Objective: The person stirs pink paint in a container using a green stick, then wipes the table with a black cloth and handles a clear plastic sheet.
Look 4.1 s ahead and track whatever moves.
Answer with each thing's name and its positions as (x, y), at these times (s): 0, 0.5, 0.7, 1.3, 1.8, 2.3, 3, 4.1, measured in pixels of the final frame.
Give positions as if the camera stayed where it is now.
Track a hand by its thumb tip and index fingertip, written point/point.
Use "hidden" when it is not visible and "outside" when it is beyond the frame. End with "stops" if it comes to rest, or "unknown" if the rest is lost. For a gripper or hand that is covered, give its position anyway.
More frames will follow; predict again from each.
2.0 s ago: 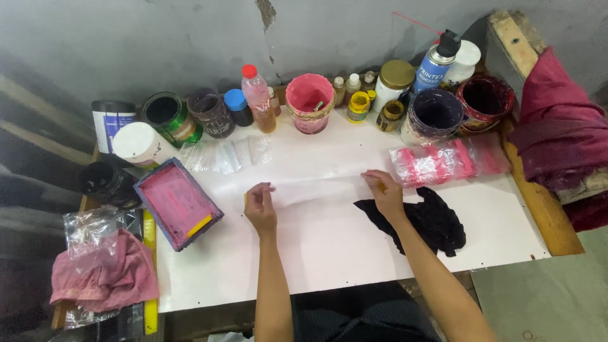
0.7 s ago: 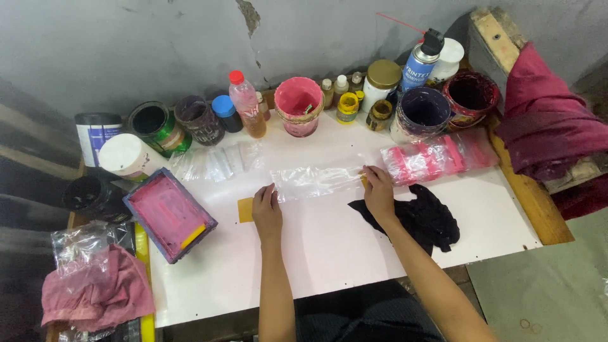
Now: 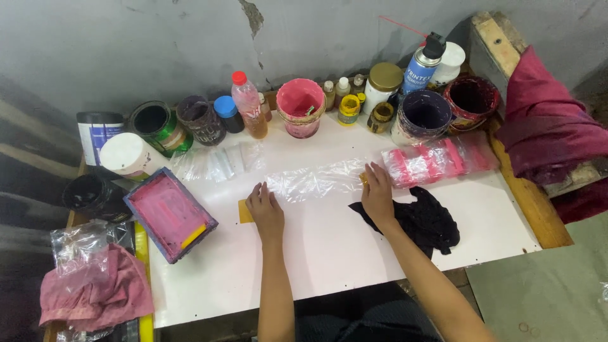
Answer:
black cloth: (420, 220) (420, 220) (420, 220) (420, 220) (420, 220) (422, 221) (403, 212) (400, 211)
left hand: (270, 194)/(266, 184) (285, 194)/(279, 185) (284, 195)/(279, 185) (284, 194)/(279, 185) (278, 195)/(277, 185) (277, 195)/(275, 185) (285, 196)/(284, 189) (284, 197)/(283, 190)
right hand: (367, 184)/(365, 165) (348, 181)/(358, 166) (345, 179)/(353, 165) (342, 178)/(350, 164) (336, 201)/(338, 180) (364, 225)/(368, 220) (323, 180)/(323, 180) (325, 167)/(322, 165)

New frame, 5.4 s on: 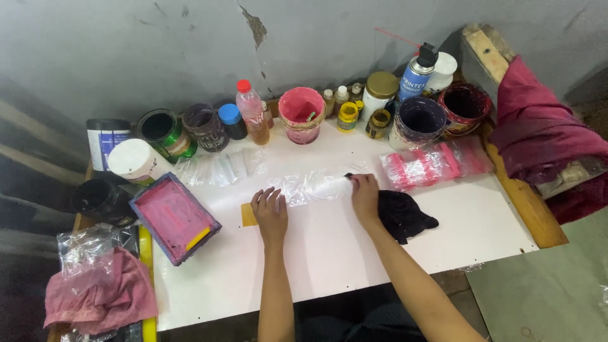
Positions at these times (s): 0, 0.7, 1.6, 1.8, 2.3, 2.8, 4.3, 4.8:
black cloth: (399, 214) (382, 213) (374, 207) (383, 207) (388, 210) (396, 214) (393, 216) (409, 227)
left hand: (282, 196)/(280, 191) (266, 199)/(267, 191) (273, 200)/(274, 193) stops
right hand: (354, 180)/(352, 178) (303, 187)/(303, 185) (333, 171)/(331, 170) (361, 167)/(359, 166) (339, 186)/(336, 184) (344, 192)/(342, 191) (348, 171)/(345, 170) (367, 200)/(364, 197)

